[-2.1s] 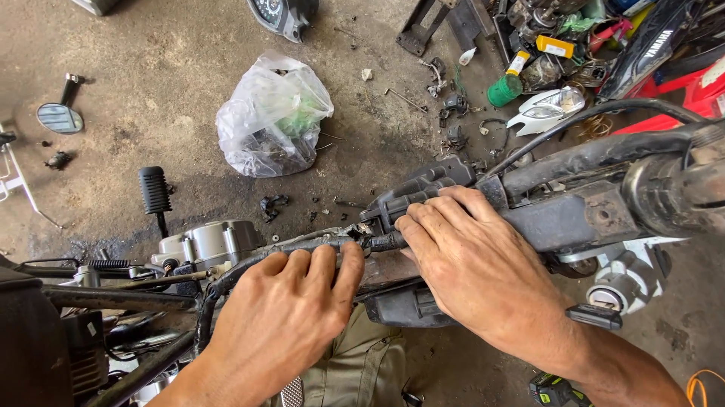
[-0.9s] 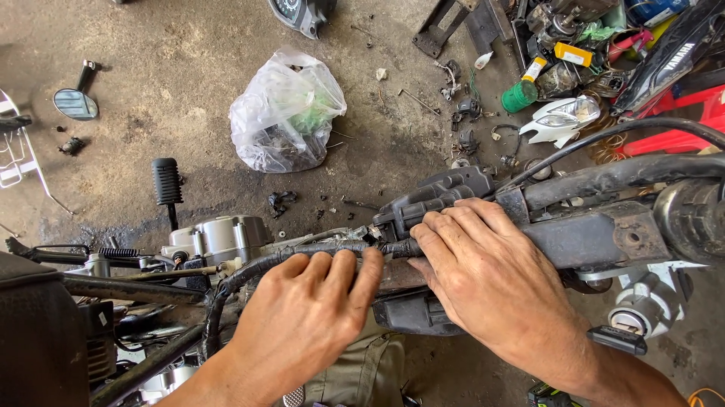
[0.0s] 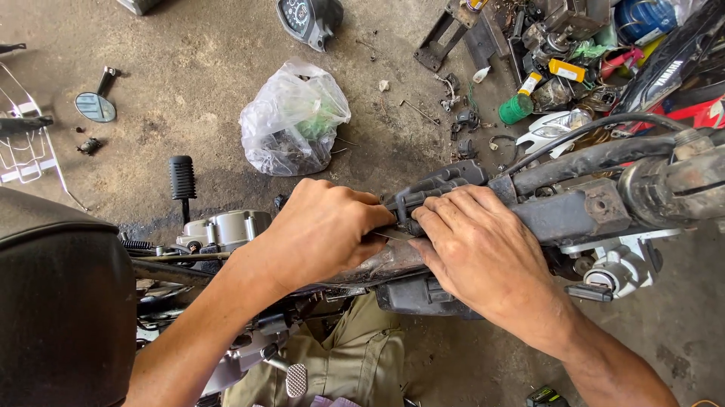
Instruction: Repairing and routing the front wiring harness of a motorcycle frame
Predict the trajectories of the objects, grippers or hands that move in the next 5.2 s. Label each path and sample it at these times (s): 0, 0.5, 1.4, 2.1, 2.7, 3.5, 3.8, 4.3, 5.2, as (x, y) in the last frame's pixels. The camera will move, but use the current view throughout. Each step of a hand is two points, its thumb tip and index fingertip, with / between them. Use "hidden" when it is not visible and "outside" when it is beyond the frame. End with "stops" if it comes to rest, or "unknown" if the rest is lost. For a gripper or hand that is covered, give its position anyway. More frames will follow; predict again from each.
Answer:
small metal cutting blade: (393, 234) (399, 238) (404, 244) (385, 225) (408, 246) (400, 225) (395, 211) (402, 222) (370, 179)
left hand: (383, 248)/(367, 233) (368, 230)/(364, 229) (394, 251)/(384, 221) (392, 243)/(400, 227) (389, 225)/(375, 232) (378, 229)/(374, 219) (365, 221)/(383, 238) (368, 219)/(384, 229) (400, 194)/(363, 217)
right hand: (410, 243)/(420, 217) (422, 242)/(422, 219) (416, 240)/(428, 229) (413, 243)/(418, 216) (421, 242)/(428, 216) (427, 242)/(436, 220) (424, 242)/(436, 217) (431, 243)/(441, 220) (421, 238)/(437, 223)

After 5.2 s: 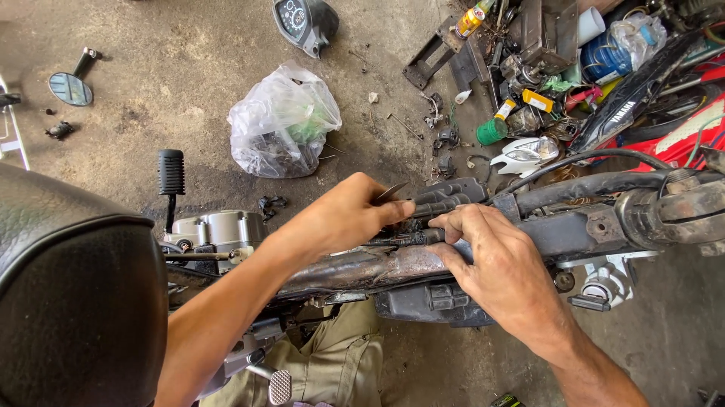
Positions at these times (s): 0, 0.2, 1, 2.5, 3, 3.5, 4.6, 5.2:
black taped wiring harness: (421, 237) (428, 236) (412, 236) (401, 236) (398, 238) (401, 246) (415, 235) (403, 242)
left hand: (416, 208)/(382, 227) (421, 237)/(407, 240) (418, 203)/(406, 195) (387, 244)/(387, 233) (395, 256)/(403, 264) (386, 261)/(398, 233) (424, 262)/(399, 234) (402, 257)/(373, 263)
right hand: (432, 251)/(451, 237) (433, 248)/(451, 238) (424, 249)/(425, 221) (425, 304)/(426, 263) (409, 242)/(412, 220) (400, 264)/(392, 259) (382, 272)/(382, 265) (413, 245)/(411, 242)

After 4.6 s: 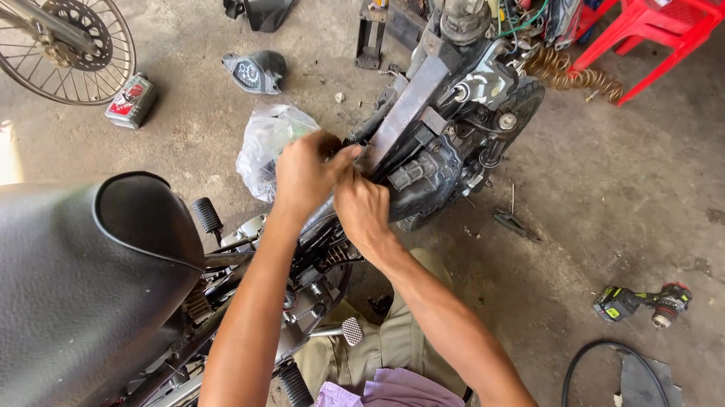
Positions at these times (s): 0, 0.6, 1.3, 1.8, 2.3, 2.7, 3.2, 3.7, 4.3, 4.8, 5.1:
black taped wiring harness: (353, 141) (348, 151) (353, 148) (345, 154) (345, 145) (351, 148) (351, 146) (342, 158) (343, 151) stops
left hand: (364, 152)/(344, 147) (349, 159)/(333, 174) (344, 155)/(341, 170) (347, 165)/(338, 186) (282, 227)/(287, 243) (341, 164)/(335, 165) (352, 166)/(340, 176) (342, 173)/(340, 175) (332, 150)/(344, 152) (336, 149)/(343, 150) (322, 161)/(327, 162)
right hand: (348, 181)/(346, 177) (360, 151)/(358, 150) (371, 149)/(334, 120) (359, 157)/(354, 140) (380, 138)/(370, 145) (368, 156)/(353, 139) (364, 145)/(349, 141) (358, 159)/(351, 150) (342, 134)/(348, 134) stops

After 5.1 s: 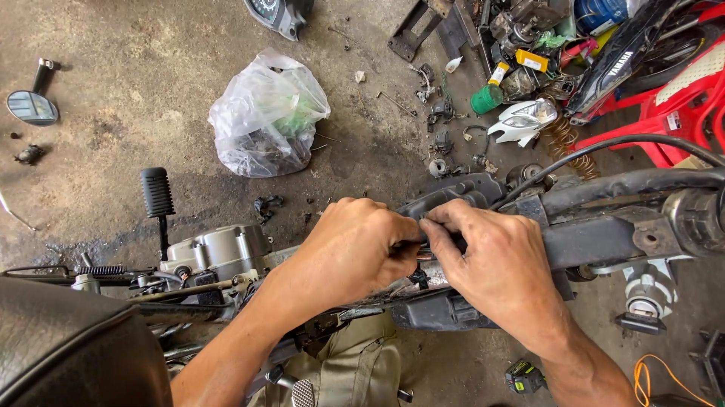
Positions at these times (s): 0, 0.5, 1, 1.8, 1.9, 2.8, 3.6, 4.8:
left hand: (382, 255)/(390, 263) (397, 257)/(396, 271) (389, 262)/(404, 253) (402, 255)/(409, 254) (404, 255)/(411, 256) (411, 268)/(416, 258) (397, 246)/(399, 257) (418, 247)/(414, 245)
right hand: (427, 227)/(434, 223) (431, 229)/(437, 224) (431, 233)/(440, 224) (454, 284)/(425, 258) (451, 285)/(425, 262) (443, 297)/(430, 276) (455, 270)/(439, 244) (438, 301)/(430, 274)

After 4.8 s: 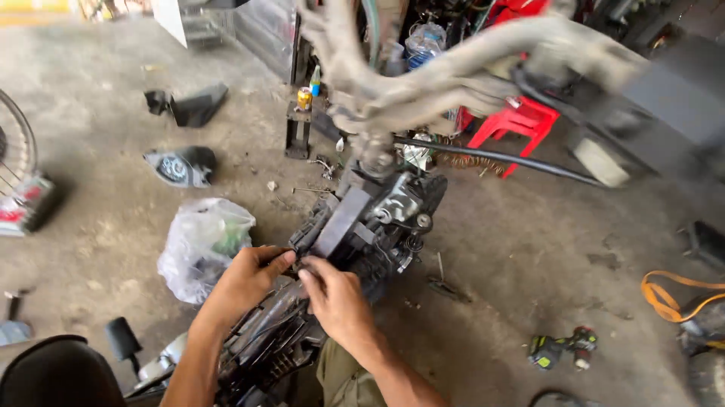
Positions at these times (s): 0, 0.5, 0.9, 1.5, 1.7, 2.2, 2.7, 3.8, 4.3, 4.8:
black taped wiring harness: (299, 256) (283, 261) (294, 245) (295, 248) (293, 256) (292, 252) (287, 258) (290, 246) (280, 262) (287, 261)
left hand: (294, 255)/(300, 258) (283, 262)/(288, 254) (297, 259)/(297, 264) (286, 260)/(293, 248) (289, 266)/(286, 240) (293, 244)/(289, 255) (295, 242)/(292, 254) (293, 249)/(294, 264) (280, 243)/(279, 268) (277, 283)/(282, 257)
right hand: (301, 272)/(298, 263) (293, 266)/(286, 255) (292, 261)/(278, 267) (290, 339)/(288, 339) (315, 322)/(312, 340) (332, 301)/(329, 281) (307, 270)/(311, 257) (408, 380)/(415, 356) (320, 299)/(329, 271) (323, 310)/(322, 316)

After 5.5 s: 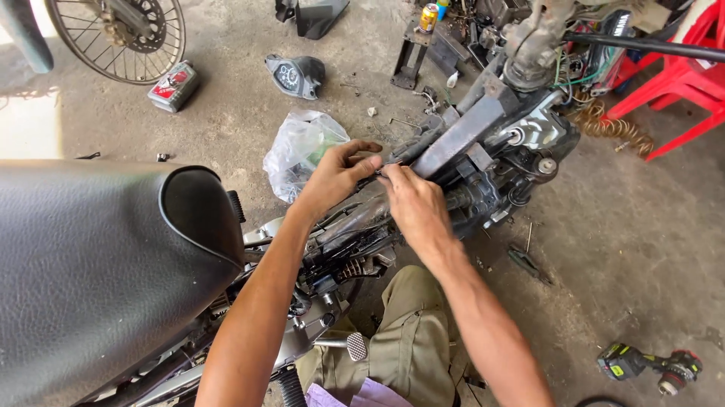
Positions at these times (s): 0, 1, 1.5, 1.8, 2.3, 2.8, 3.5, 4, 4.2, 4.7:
left hand: (381, 162)/(384, 148) (408, 342)/(413, 326) (395, 319)/(394, 284) (397, 318)/(393, 319) (399, 305)/(398, 298) (414, 332)/(413, 327) (352, 188)/(359, 182) (361, 188)/(366, 175) (362, 184)/(369, 168) (365, 187)/(369, 175)

